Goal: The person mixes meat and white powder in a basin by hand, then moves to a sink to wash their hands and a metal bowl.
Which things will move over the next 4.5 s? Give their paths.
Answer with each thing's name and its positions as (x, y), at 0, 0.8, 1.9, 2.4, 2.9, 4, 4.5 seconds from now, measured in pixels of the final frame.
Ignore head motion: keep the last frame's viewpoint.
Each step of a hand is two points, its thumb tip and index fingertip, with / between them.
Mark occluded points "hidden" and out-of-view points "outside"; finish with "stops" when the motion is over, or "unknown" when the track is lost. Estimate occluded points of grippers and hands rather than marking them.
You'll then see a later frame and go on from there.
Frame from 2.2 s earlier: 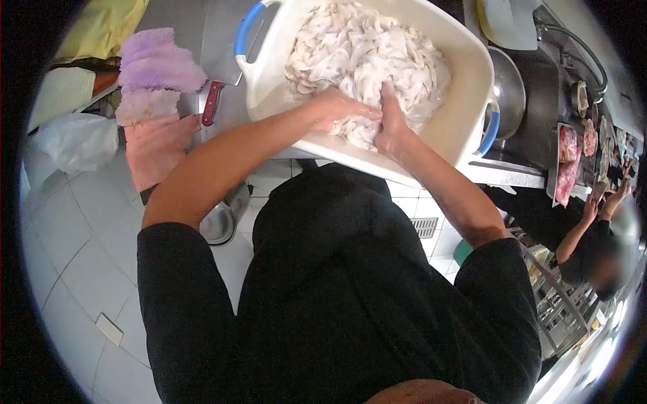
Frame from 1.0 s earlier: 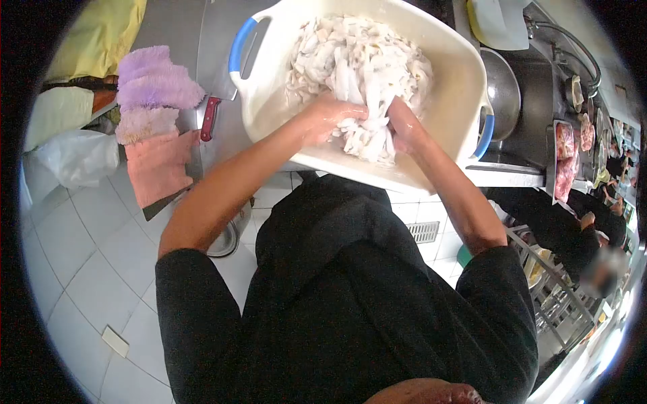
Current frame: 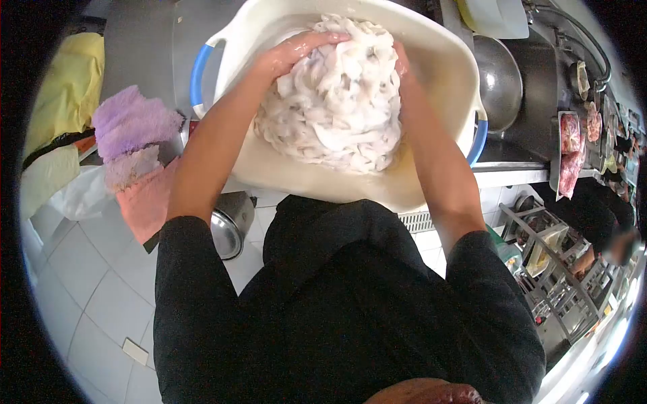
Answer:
left hand: (343, 38)/(345, 39) (318, 128)/(336, 112) (319, 149)/(324, 113) (309, 102)/(319, 87) (338, 154)/(327, 137) (350, 122)/(359, 124) (307, 84)/(282, 60)
right hand: (373, 38)/(353, 37) (360, 105)/(353, 86) (361, 93)/(368, 76) (360, 108)/(368, 93) (370, 123)/(370, 123) (357, 110)/(334, 115) (404, 68)/(403, 59)

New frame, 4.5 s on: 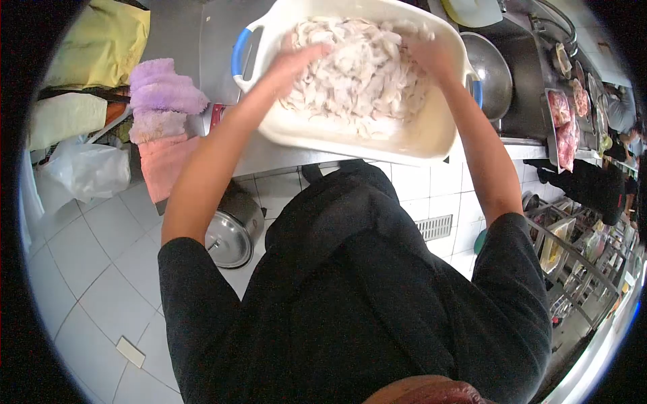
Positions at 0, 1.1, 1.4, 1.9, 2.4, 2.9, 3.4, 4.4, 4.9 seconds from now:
pile of pale meat strips: (354, 75) (353, 81) (354, 81) (358, 79) (365, 85) stops
left hand: (333, 49)/(309, 41) (347, 12)/(344, 21) (363, 24)/(355, 23) (350, 114)/(355, 100) (379, 75)/(381, 49) (414, 32)/(425, 41) (533, 54)/(530, 68) (515, 58)/(521, 62) (514, 58)/(514, 61)
right hand: (405, 43)/(403, 41) (400, 31)/(386, 31) (380, 22)/(365, 23) (376, 103)/(370, 84) (417, 68)/(417, 53) (471, 78)/(462, 67) (544, 66)/(544, 61) (527, 66)/(523, 60) (506, 56)/(502, 57)

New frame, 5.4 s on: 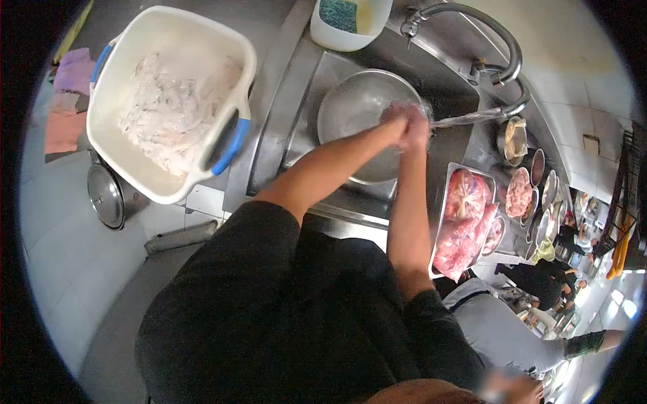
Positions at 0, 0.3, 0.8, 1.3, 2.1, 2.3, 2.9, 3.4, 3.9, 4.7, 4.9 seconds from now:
left hand: (394, 115)/(402, 107) (415, 126)/(416, 114) (413, 135)/(413, 129) (424, 115)/(418, 108) (415, 130)/(410, 127) (414, 146)/(413, 144) (367, 108)/(359, 109) (216, 115)/(216, 110) (375, 169)/(370, 161) (429, 134)/(425, 134) (438, 122)/(439, 117)
right hand: (414, 107)/(405, 101) (371, 139)/(374, 126) (393, 123)/(397, 113) (415, 100)/(406, 94) (433, 138)/(431, 131) (435, 110)/(434, 103) (478, 72)/(477, 77) (361, 131)/(360, 125) (429, 156)/(431, 145) (434, 96)/(436, 84) (439, 105)/(435, 99)

